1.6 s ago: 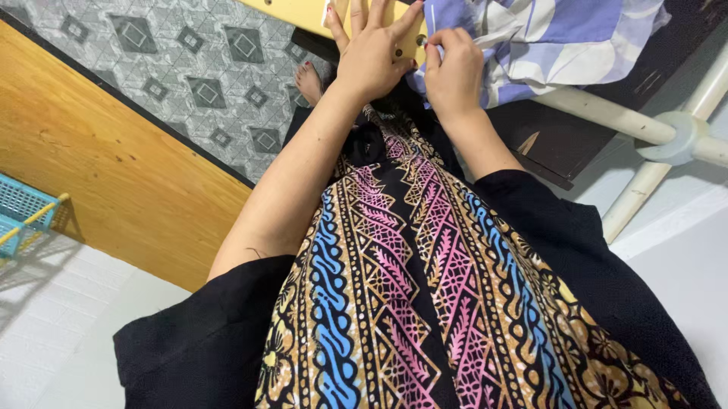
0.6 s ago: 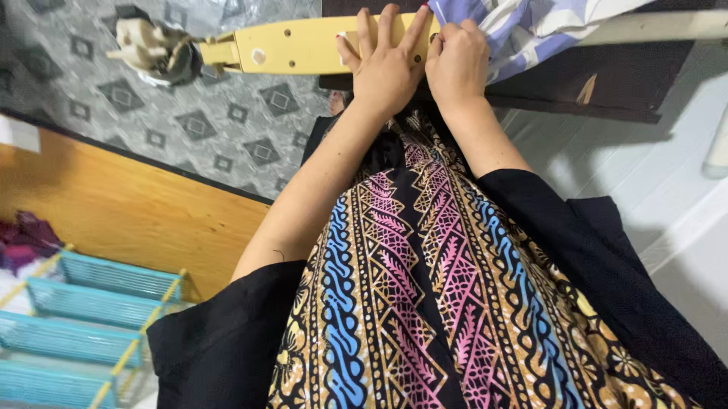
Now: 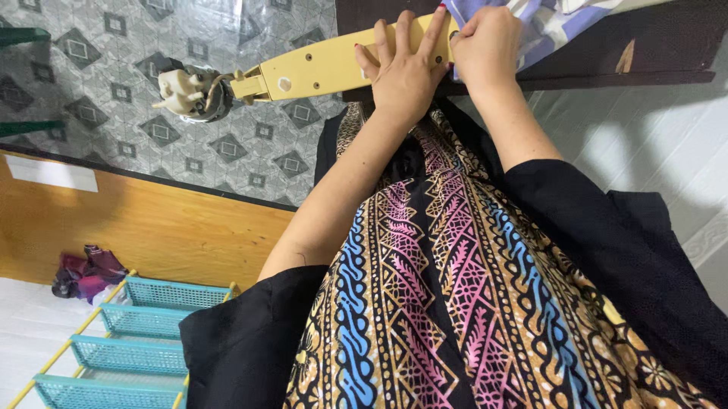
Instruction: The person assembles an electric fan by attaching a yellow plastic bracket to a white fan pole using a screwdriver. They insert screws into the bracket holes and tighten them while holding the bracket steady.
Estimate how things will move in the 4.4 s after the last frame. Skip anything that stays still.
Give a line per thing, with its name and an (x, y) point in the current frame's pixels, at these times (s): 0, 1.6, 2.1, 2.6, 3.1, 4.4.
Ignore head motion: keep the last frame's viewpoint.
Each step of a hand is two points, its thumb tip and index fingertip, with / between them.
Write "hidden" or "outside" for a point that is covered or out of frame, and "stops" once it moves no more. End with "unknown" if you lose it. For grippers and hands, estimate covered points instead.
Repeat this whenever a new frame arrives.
right hand: (463, 30)/(467, 33) (516, 9)/outside (451, 35)/(453, 36) (455, 50)/(448, 39) (448, 36)/(455, 40) (452, 34)/(453, 18)

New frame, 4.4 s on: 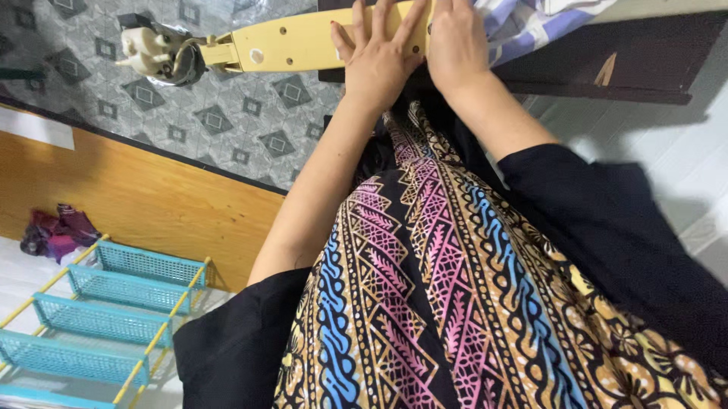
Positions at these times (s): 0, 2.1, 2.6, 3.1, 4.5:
fan stand with yellow plastic bracket and motor: (321, 40) (413, 15) (411, 13) (410, 18) hidden
black T-handle screwdriver: hidden hidden (471, 33) (469, 30) (446, 49)
left hand: (421, 60)/outside (422, 43)/(397, 13) (419, 42)/(392, 19) (419, 41)/(393, 18) unknown
right hand: (441, 30)/(442, 13) outside (456, 35)/(467, 31) (459, 33)/(474, 36) (461, 56)/(463, 44)

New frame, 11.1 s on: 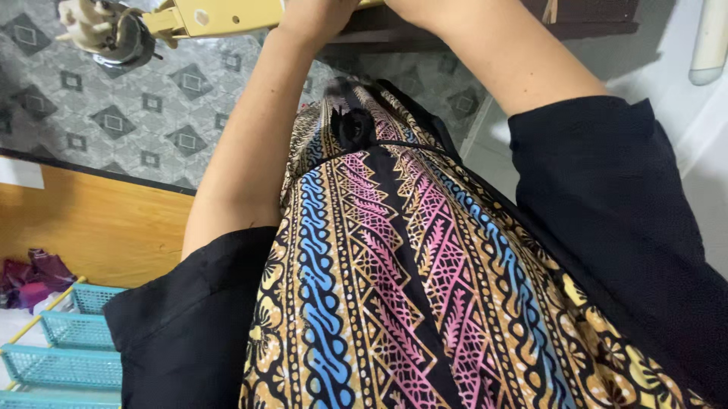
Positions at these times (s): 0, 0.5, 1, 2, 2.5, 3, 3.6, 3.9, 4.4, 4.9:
fan stand with yellow plastic bracket and motor: hidden hidden (271, 5) (280, 11) outside outside (262, 13) (270, 21) (268, 23) (271, 17)

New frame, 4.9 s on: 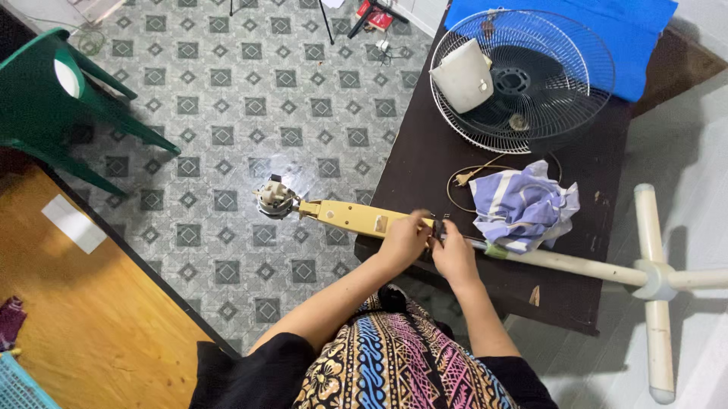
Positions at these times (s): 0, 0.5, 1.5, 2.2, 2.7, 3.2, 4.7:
fan stand with yellow plastic bracket and motor: (370, 222) (360, 215) (363, 216) (363, 220) (356, 226) (361, 223) (363, 240)
black T-handle screwdriver: (438, 229) (438, 220) (440, 234) (423, 237) (409, 242) (431, 231) (425, 268)
left hand: (426, 228)/(428, 214) (423, 237)/(427, 221) (422, 237)/(434, 227) (426, 258)/(418, 226) (415, 251)/(415, 231) (385, 247)/(395, 223) (412, 273)/(414, 232)
right hand: (431, 238)/(444, 224) (431, 223)/(438, 216) (435, 248)/(446, 219) (416, 237)/(415, 215) (419, 247)/(407, 221) (421, 233)/(432, 210) (440, 280)/(442, 278)

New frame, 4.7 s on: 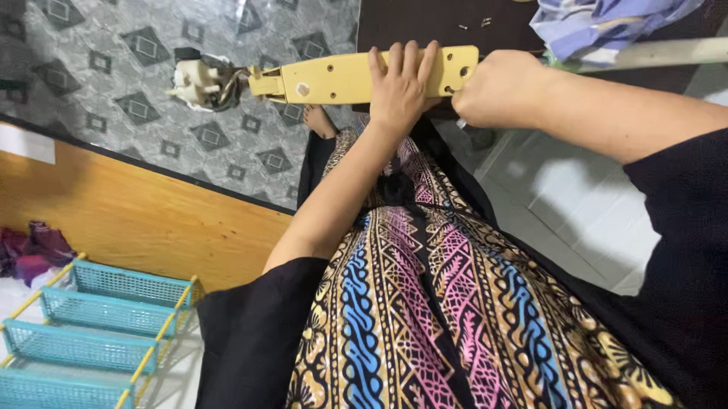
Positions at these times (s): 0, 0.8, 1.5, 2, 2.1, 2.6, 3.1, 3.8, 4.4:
fan stand with yellow plastic bracket and motor: (362, 77) (359, 83) (355, 87) stops
black T-handle screwdriver: (457, 100) (473, 120) (474, 124) (474, 122) (474, 122) (465, 111) (464, 107) (479, 129) (483, 137)
right hand: (481, 112)/(483, 107) (464, 118)/(458, 116) (474, 123)/(476, 114) (479, 125)/(476, 117) (478, 123)/(478, 118) (481, 119)/(480, 110) (485, 116)/(476, 104) (469, 123)/(467, 126) (474, 131)/(476, 125)

